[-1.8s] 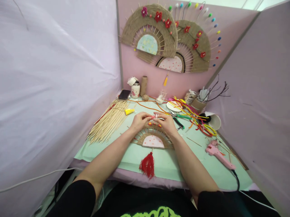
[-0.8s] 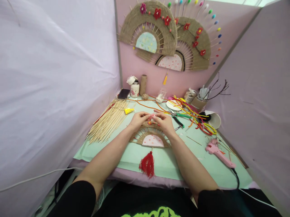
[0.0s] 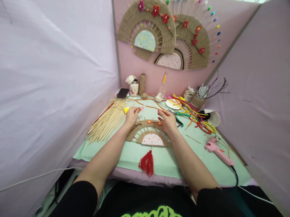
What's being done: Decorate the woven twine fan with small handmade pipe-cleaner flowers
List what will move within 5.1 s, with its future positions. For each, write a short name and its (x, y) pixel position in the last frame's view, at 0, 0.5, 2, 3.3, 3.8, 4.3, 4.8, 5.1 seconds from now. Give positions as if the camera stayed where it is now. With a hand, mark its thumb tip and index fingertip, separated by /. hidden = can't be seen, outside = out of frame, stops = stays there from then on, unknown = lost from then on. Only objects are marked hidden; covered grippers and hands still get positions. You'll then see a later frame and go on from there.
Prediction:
small plastic bag of pink clay: (141, 109) hidden hidden (143, 117) (142, 114) (140, 115) (138, 113) (140, 110)
left hand: (141, 110)/(142, 110) (152, 112)/(154, 117) (152, 118)/(150, 114) (142, 115)/(143, 112) (143, 116)/(143, 114) (143, 114)/(142, 113) (141, 113)/(140, 112) (135, 102)/(135, 108)
right hand: (158, 111)/(158, 111) (151, 115)/(149, 115) (150, 119)/(150, 120) (150, 114)/(149, 115) (146, 114)/(144, 115) (141, 116)/(141, 116) (142, 113)/(142, 113) (144, 111)/(145, 108)

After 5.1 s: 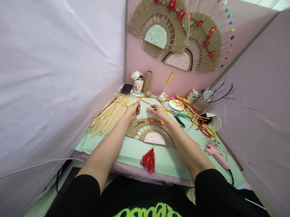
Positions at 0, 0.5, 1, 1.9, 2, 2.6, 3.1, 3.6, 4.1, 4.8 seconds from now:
left hand: (141, 99)/(140, 106) (144, 103)/(145, 107) (146, 110)/(148, 105) (141, 101)/(151, 104) (140, 101)/(150, 105) (140, 101)/(153, 106) (140, 101)/(153, 106) (141, 102)/(155, 107) (138, 100)/(152, 105) (136, 99)/(149, 102)
right hand: (148, 109)/(149, 107) (154, 110)/(152, 108) (156, 115)/(152, 114) (147, 119)/(148, 111) (147, 119)/(146, 112) (147, 119)/(148, 111) (147, 119)/(148, 111) (146, 120)/(148, 110) (147, 118)/(146, 112) (151, 119)/(146, 112)

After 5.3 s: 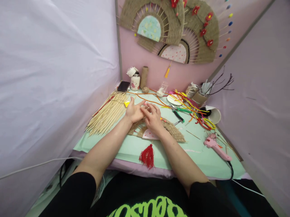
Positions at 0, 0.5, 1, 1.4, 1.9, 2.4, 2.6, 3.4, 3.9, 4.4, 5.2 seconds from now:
tiny pink clay ball: hidden hidden (142, 110) (141, 102) (136, 104) (141, 108) (140, 116) hidden hidden hidden hidden
left hand: (132, 96)/(145, 98) (132, 97)/(145, 99) (132, 97)/(146, 99) (124, 93)/(138, 93) (124, 92)/(138, 92) (121, 92)/(134, 91) (116, 91)/(128, 89) stops
right hand: (148, 116)/(142, 108) (149, 117)/(141, 107) (150, 113)/(146, 107) (141, 105)/(139, 103) (138, 106)/(136, 104) (141, 108)/(139, 106) (141, 115)/(138, 112) (139, 118)/(136, 115) (142, 119)/(137, 114) (143, 121)/(137, 119) (143, 121)/(137, 119)

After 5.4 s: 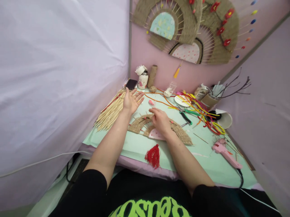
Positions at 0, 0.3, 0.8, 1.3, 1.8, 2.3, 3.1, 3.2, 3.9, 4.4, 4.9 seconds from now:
small plastic bag of pink clay: (151, 103) (151, 103) (152, 103) (155, 96) (155, 106) (156, 108) (158, 111) stops
left hand: (130, 87)/(138, 90) (149, 105)/(148, 103) (151, 107)/(153, 100) (156, 98)/(155, 97) (155, 108)/(154, 105) (156, 109)/(155, 108) (156, 110)/(158, 108) (156, 110)/(159, 109) (157, 109)/(158, 110) (159, 111)/(156, 112) (160, 111)/(158, 111)
right hand: (154, 115)/(148, 110) (172, 110)/(167, 105) (171, 111)/(167, 106) (170, 110)/(168, 104) (163, 113)/(160, 109) (162, 113)/(158, 111) (161, 111)/(159, 112) (161, 112)/(160, 112) (165, 111)/(160, 112) (160, 113)/(158, 111) (160, 113)/(158, 112)

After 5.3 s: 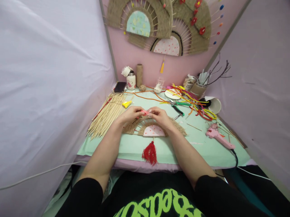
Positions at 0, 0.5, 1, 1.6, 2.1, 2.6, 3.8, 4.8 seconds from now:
small plastic bag of pink clay: (147, 113) (147, 111) (147, 111) (147, 109) (140, 108) hidden hidden (138, 108)
left hand: (146, 113)/(146, 114) (146, 110)/(145, 113) (146, 110)/(146, 112) (145, 108)/(145, 109) (140, 106)/(140, 103) (148, 107)/(145, 106) (149, 108)/(148, 105) (134, 101)/(133, 99)
right hand: (147, 114)/(147, 113) (147, 113)/(147, 112) (147, 113)/(147, 112) (152, 109)/(153, 110) (156, 109)/(154, 104) (151, 113)/(145, 108) (149, 111)/(148, 112) (151, 103)/(152, 104)

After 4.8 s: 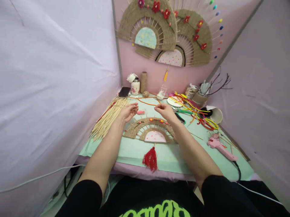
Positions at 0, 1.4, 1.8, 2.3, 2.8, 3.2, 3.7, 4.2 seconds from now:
left hand: (138, 106)/(137, 104) (140, 113)/(141, 113) (140, 113)/(141, 114) (139, 110)/(141, 109) (141, 108)/(142, 105) (146, 112)/(148, 107) (143, 110)/(145, 104) (137, 104)/(149, 105)
right hand: (155, 109)/(155, 110) (150, 114)/(143, 111) (148, 114)/(142, 111) (151, 109)/(146, 107) (155, 110)/(150, 108) (159, 116)/(154, 115) (157, 117)/(152, 116) (145, 123)/(146, 111)

